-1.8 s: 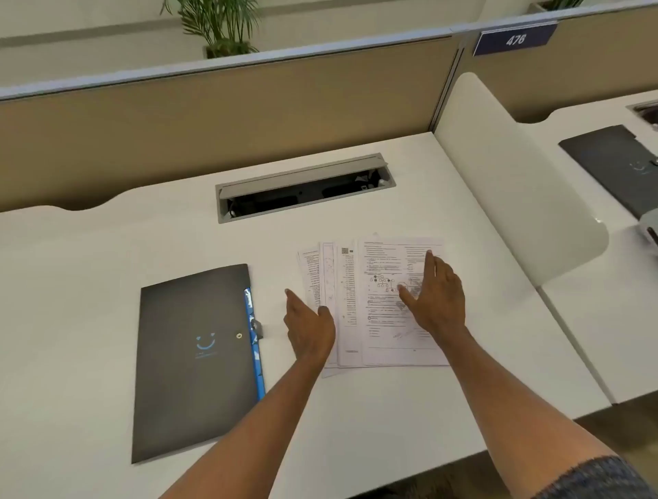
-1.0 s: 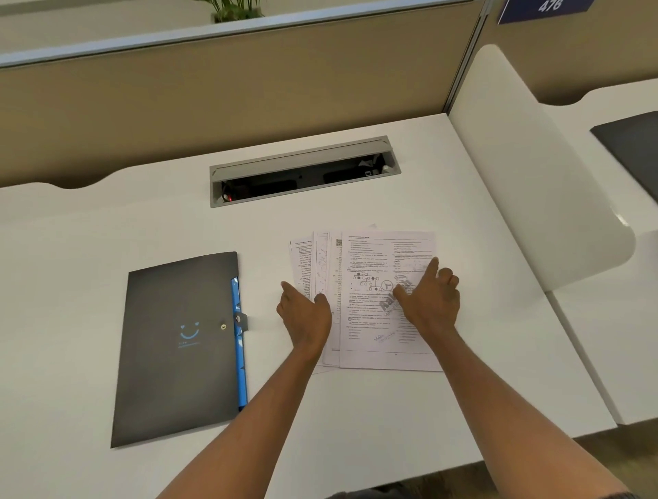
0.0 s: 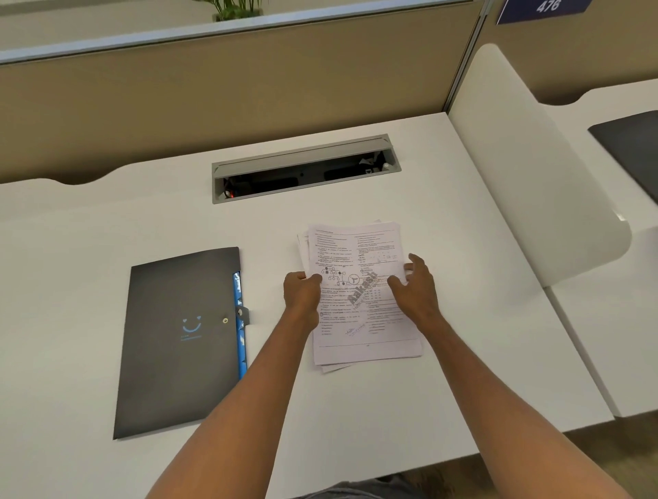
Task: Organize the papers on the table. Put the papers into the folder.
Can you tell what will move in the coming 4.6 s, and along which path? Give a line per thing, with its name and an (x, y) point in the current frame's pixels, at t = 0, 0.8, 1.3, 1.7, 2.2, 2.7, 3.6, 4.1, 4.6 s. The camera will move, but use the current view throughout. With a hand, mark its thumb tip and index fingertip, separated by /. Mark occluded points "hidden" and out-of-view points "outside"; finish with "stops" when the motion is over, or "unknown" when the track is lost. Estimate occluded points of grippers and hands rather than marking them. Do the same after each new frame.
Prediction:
stack of printed papers: (360, 293) (340, 273) (327, 267) (327, 272) (327, 277) (306, 282) (279, 303) (300, 315) (287, 317)
left hand: (319, 282)/(319, 280) (298, 261)/(301, 249) (302, 270)/(296, 251) (303, 283)/(292, 260) (303, 291)/(295, 269) (284, 309)/(282, 294) (191, 320)/(189, 317) (241, 330)/(182, 309) (220, 330)/(190, 312)
right hand: (390, 278)/(411, 256) (364, 268)/(361, 255) (347, 268)/(351, 251) (344, 280)/(349, 258) (342, 287)/(348, 265) (328, 296)/(327, 284) (294, 311)/(297, 298) (315, 322)/(316, 311) (301, 322)/(304, 311)

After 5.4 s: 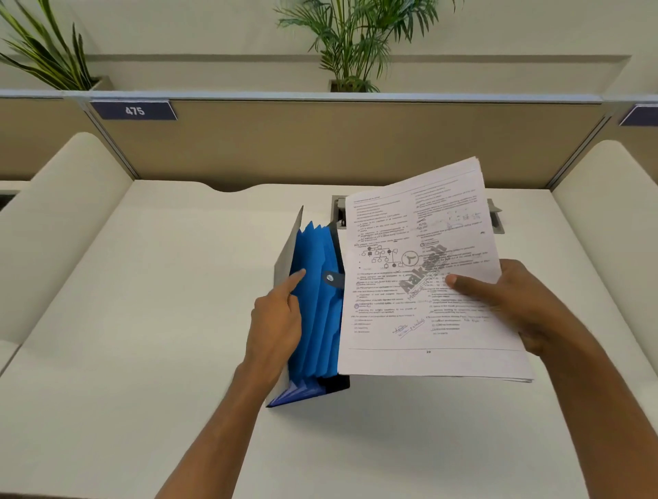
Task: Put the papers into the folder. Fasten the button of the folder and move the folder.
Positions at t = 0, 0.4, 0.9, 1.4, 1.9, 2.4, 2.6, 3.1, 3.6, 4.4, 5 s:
stack of printed papers: (424, 278) (412, 276) (381, 279) (346, 280) (307, 289) (283, 274) (284, 282) (284, 275) (274, 277) (303, 306) hidden
dark gray smiley folder with blue pockets: (311, 311) (296, 313) (293, 315) (289, 319) (293, 322) (292, 313) (291, 314) (291, 315) (285, 314) (304, 309) (331, 314)
left hand: (283, 291)/(295, 266) (304, 307)/(273, 269) (277, 307)/(276, 267) (278, 301)/(283, 273) (272, 300)/(277, 270) (268, 307)/(273, 271) (267, 314)/(278, 275) (270, 301)/(274, 272) (268, 303)/(274, 274) (281, 301)/(276, 276) (356, 307)/(349, 298)
right hand: (449, 281)/(444, 270) (437, 275)/(435, 264) (401, 271)/(398, 260) (361, 264)/(365, 256) (319, 271)/(324, 258) (297, 292)/(295, 289) (296, 304)/(295, 301) (292, 298)/(291, 285) (279, 293)/(279, 284) (310, 275)/(317, 265) (381, 279)/(370, 292)

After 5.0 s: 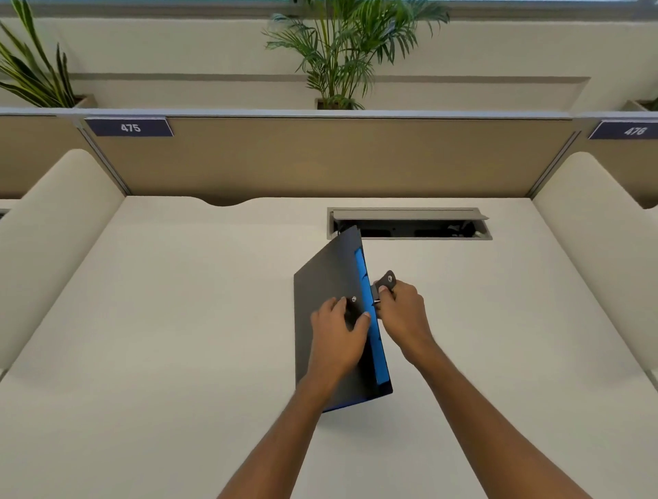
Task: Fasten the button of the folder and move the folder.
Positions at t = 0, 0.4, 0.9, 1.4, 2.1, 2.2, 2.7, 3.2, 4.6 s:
dark gray smiley folder with blue pockets: (339, 321) (349, 336) (348, 342) stops
left hand: (364, 313)/(355, 305) (373, 354)/(366, 315) (376, 368)/(368, 326) (376, 369)/(368, 327) (375, 369)/(368, 328) (375, 369)/(368, 328) (376, 369)/(368, 327) (376, 370)/(368, 328) (325, 343)/(299, 340)
right hand: (386, 285)/(376, 297) (408, 315)/(404, 313) (411, 334)/(404, 334) (397, 336)/(393, 328) (387, 353)/(387, 334) (386, 353)/(387, 333) (383, 359)/(386, 332) (384, 360)/(385, 336) (369, 346)/(397, 334)

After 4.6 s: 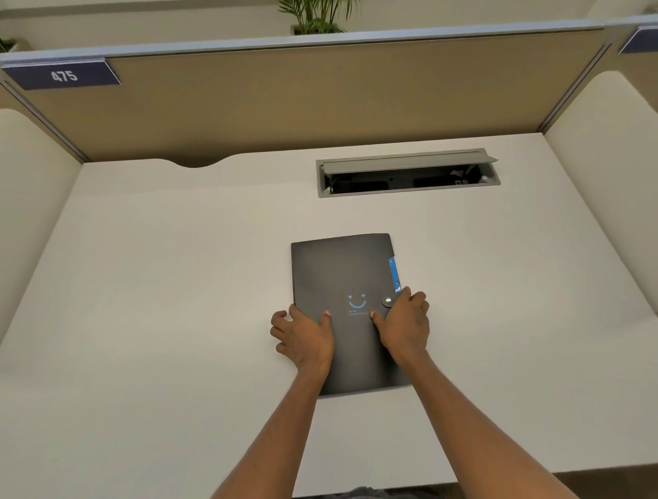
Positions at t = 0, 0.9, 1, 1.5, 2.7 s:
dark gray smiley folder with blue pockets: (350, 311) (283, 291) (273, 277) (262, 228) (261, 201)
left hand: (325, 314)/(297, 312) (236, 293)/(227, 282) (229, 283)/(220, 273) (221, 231)/(216, 225) (225, 205)/(218, 201)
right hand: (372, 313)/(401, 297) (303, 290)/(331, 266) (295, 278)/(322, 255) (283, 226)/(307, 206) (276, 213)/(293, 193)

